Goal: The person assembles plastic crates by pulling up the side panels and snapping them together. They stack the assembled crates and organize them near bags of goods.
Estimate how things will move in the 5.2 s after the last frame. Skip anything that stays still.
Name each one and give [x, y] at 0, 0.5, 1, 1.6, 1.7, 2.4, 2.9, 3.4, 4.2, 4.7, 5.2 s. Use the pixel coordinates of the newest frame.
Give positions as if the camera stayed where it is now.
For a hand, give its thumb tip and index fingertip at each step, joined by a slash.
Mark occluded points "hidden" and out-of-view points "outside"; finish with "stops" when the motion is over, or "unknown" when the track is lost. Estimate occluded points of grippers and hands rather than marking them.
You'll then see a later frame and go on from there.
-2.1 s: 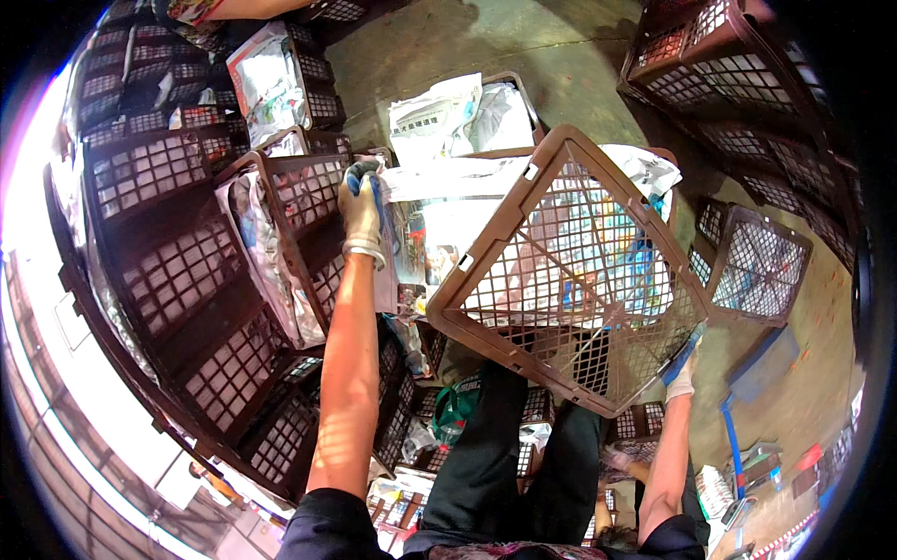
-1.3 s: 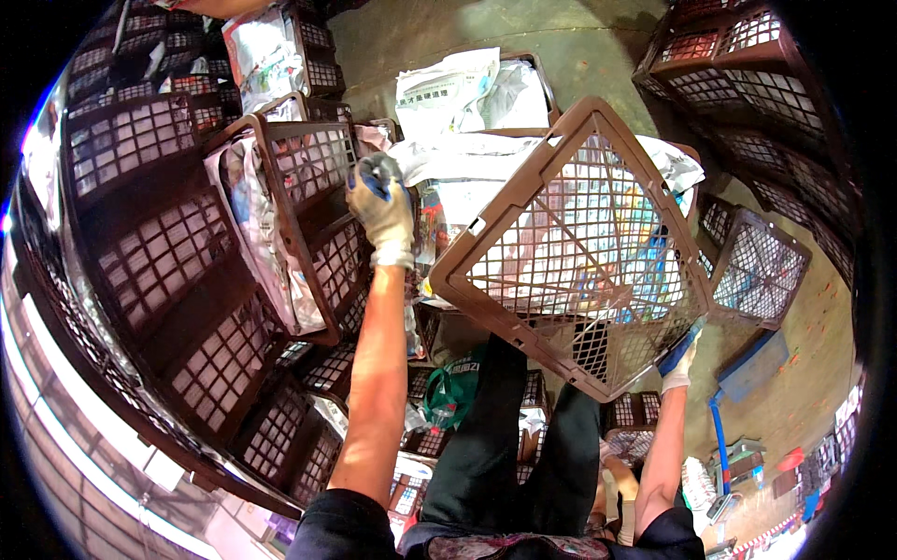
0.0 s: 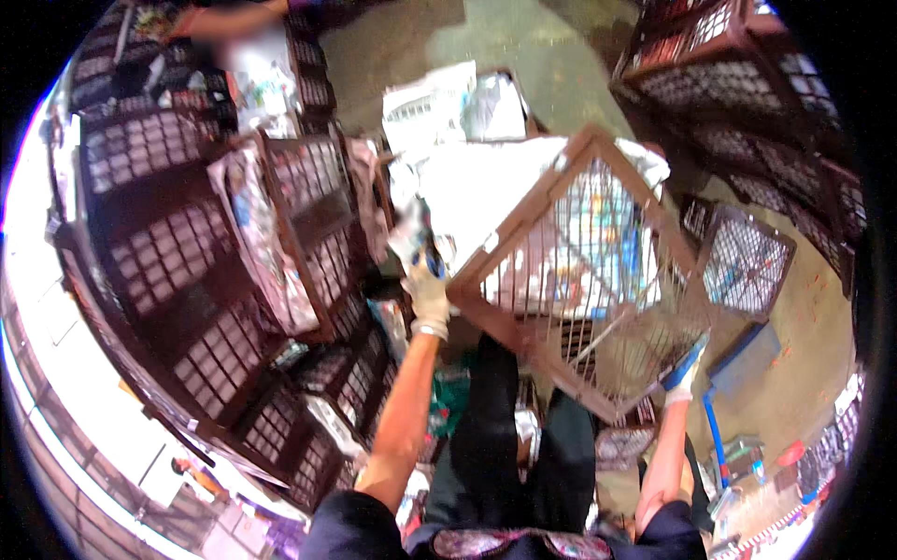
brown lattice crate lid: [589, 280] [580, 274] [614, 305] [624, 336] [625, 335] [640, 371] [598, 282] [536, 236] [528, 246] [531, 246] [506, 238]
newspaper sheets with colorful print: [519, 224] [526, 219] [534, 209] [535, 210] [523, 205] [531, 215] [517, 232] stops
left hand: [442, 265]/[420, 247] [449, 246]/[431, 237] [485, 215]/[472, 182] [618, 212]/[638, 172] [609, 212]/[627, 174] [615, 293]/[632, 273] [460, 248]/[492, 238] [402, 273]/[381, 254] [399, 201]/[369, 190] [407, 214]/[368, 200] [662, 173]/[639, 141]
right hand: [704, 341]/[698, 329] [686, 342]/[678, 328] [684, 381]/[673, 366] [668, 417]/[655, 403] [668, 415]/[656, 400] [676, 423]/[667, 409] [722, 289]/[710, 273] [669, 198]/[676, 191] [653, 196]/[665, 189] [650, 198]/[671, 192] [636, 208]/[665, 189]

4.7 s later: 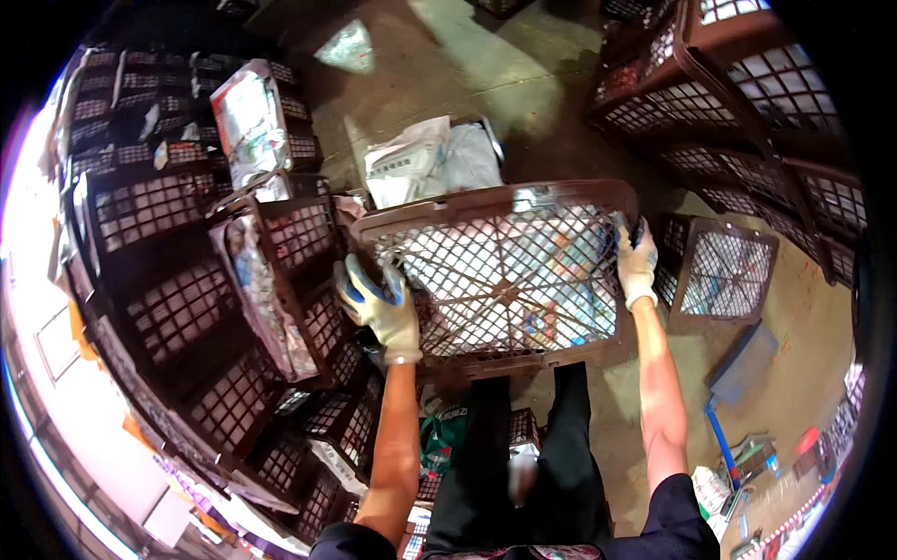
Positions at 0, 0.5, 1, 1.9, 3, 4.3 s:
brown lattice crate lid: [505, 290] [482, 285] [494, 280] [493, 285] [484, 281] [500, 278]
left hand: [388, 271]/[351, 261] [625, 202]/[599, 174] [627, 187]/[611, 174] [503, 207]/[497, 181] [427, 196]/[424, 191] [394, 301]/[379, 300]
right hand: [617, 225]/[639, 216] [605, 238]/[632, 215] [671, 222]/[654, 217] [552, 186]/[565, 166] [435, 184]/[457, 186] [620, 200]/[638, 196]

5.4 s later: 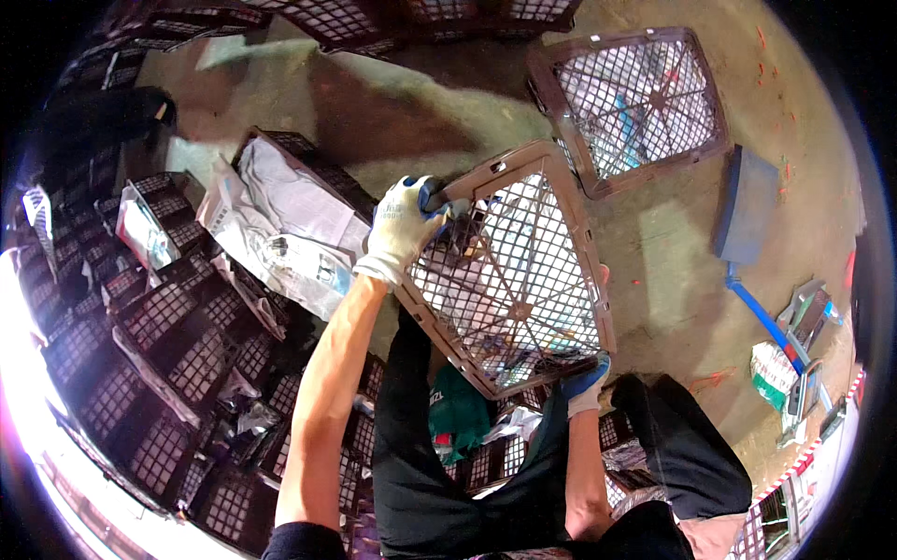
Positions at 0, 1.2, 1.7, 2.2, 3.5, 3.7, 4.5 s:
brown lattice crate lid: [516, 287] [507, 255] [505, 255] [501, 254] [549, 300] [537, 302] [519, 285]
brown plastic crate: [512, 291] [501, 254] [499, 254] [493, 254] [543, 280] [533, 282] [521, 274]
newspaper sheets with colorful print: [512, 284] [506, 254] [507, 254] [501, 253] [553, 301] [539, 306] [517, 292]
left hand: [439, 210]/[437, 184] [461, 164]/[458, 165] [458, 164]/[447, 171] [419, 170]/[418, 186] [527, 275]/[507, 250] [532, 274]/[519, 244] [546, 263]/[553, 222]
right hand: [602, 349]/[585, 337] [509, 141]/[523, 147] [513, 142]/[530, 142] [446, 164]/[463, 166] [598, 350]/[585, 344] [573, 355]/[562, 350] [611, 332]/[619, 332]

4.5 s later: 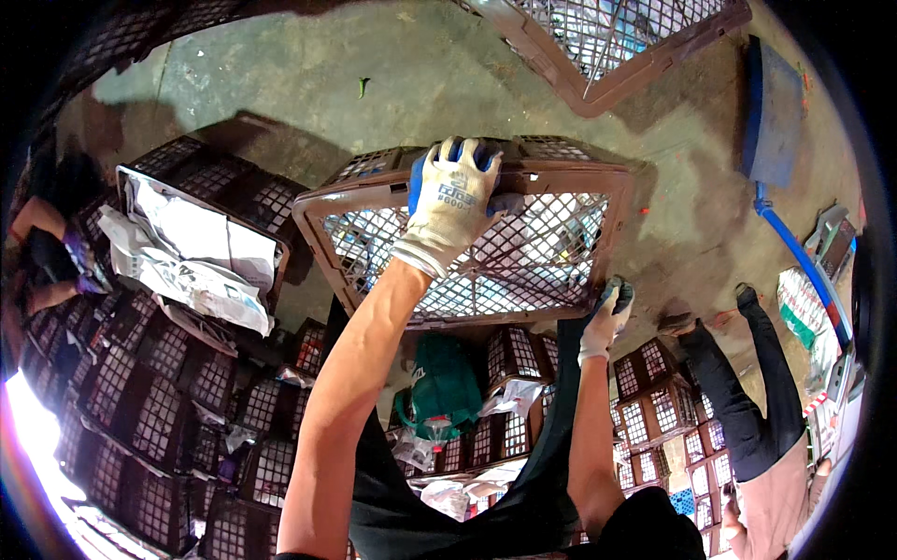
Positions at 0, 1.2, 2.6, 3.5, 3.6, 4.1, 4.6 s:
brown lattice crate lid: [472, 245] [469, 252] [485, 251] [651, 112] [689, 101] [754, 110] outside
brown plastic crate: [472, 228] [465, 239] [482, 256] [659, 156] [694, 142] [778, 237] [728, 89]
newspaper sheets with colorful print: [474, 252] [467, 252] [478, 249] [641, 116] [683, 108] [756, 119] hidden
left hand: [496, 215]/[496, 151] [505, 151]/[486, 150] [327, 267]/[326, 275] [220, 290]/[203, 271] [253, 265]/[234, 245] [521, 148]/[499, 167] [376, 57]/[410, 50]
right hand: [614, 288]/[626, 283] [517, 129]/[532, 146] [621, 269]/[628, 261] unknown

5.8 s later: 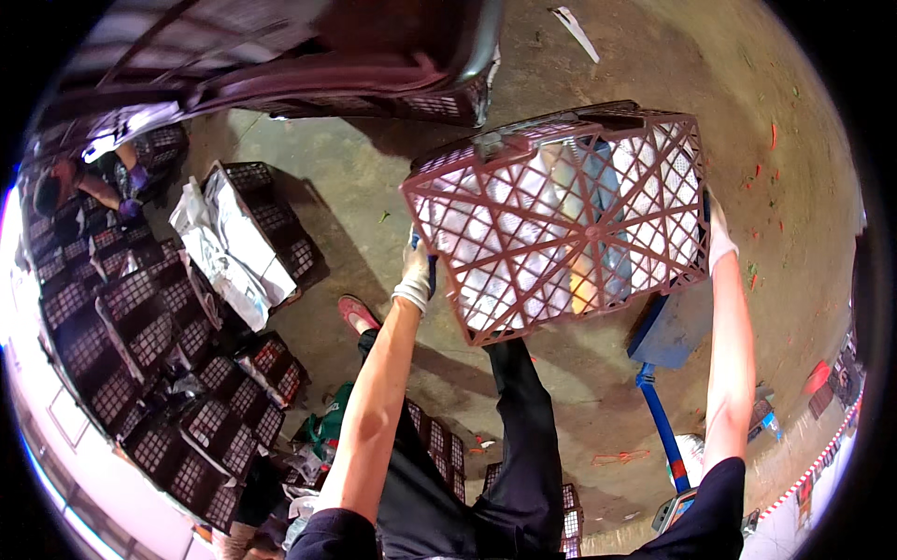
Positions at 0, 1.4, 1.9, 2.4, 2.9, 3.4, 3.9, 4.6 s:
brown lattice crate lid: hidden [81, 402] [75, 413] [100, 468] [115, 360] [205, 258] [245, 243] [255, 262]
left hand: [419, 230]/[425, 224] [185, 396]/[184, 386] [125, 449]/[121, 440] [138, 485]/[135, 475] [184, 419]/[191, 417] [282, 333]/[297, 325] [317, 306]/[327, 304] [314, 335]/[318, 332]
right hand: [706, 183]/[691, 190] [91, 372]/[85, 364] [42, 286]/[50, 297] [19, 278]/[41, 286] [91, 201]/[102, 188] [175, 202]/[181, 185] [213, 189]/[213, 171] [259, 165]/[251, 143]

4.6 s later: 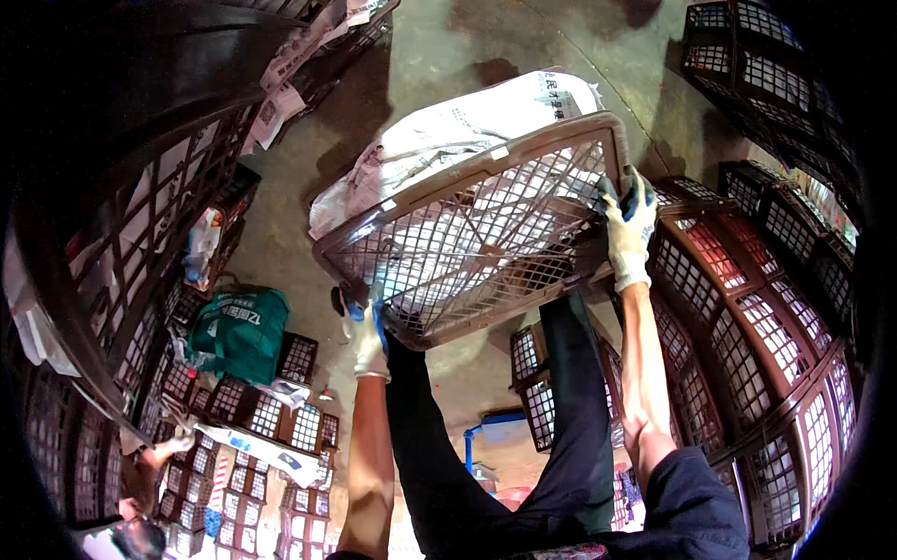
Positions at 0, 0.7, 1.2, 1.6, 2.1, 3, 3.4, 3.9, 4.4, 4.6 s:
brown lattice crate lid: [484, 245] [496, 231] [650, 117] [636, 72] [622, 57] stops
white newspaper sheets with black headline: [455, 182] [462, 191] [464, 188] [473, 189] [473, 193] [463, 198] [460, 198] [452, 193] stops
left hand: [367, 297]/[366, 288] [313, 300]/[322, 274] [470, 127]/[443, 96] [490, 180]/[471, 135] [490, 184]/[472, 135] [405, 193]/[347, 182] [361, 242]/[368, 239] [396, 270]/[388, 263] [398, 285]/[394, 272] [472, 272]/[429, 246]
right hand: [606, 190]/[634, 169] [689, 209]/[669, 206] [707, 198]/[690, 189] [675, 141]/[673, 147] [548, 124]/[567, 84] [555, 177]/[588, 158] [553, 176]/[581, 167] [552, 197]/[590, 192] [563, 191]/[596, 204] [563, 194]/[592, 203]

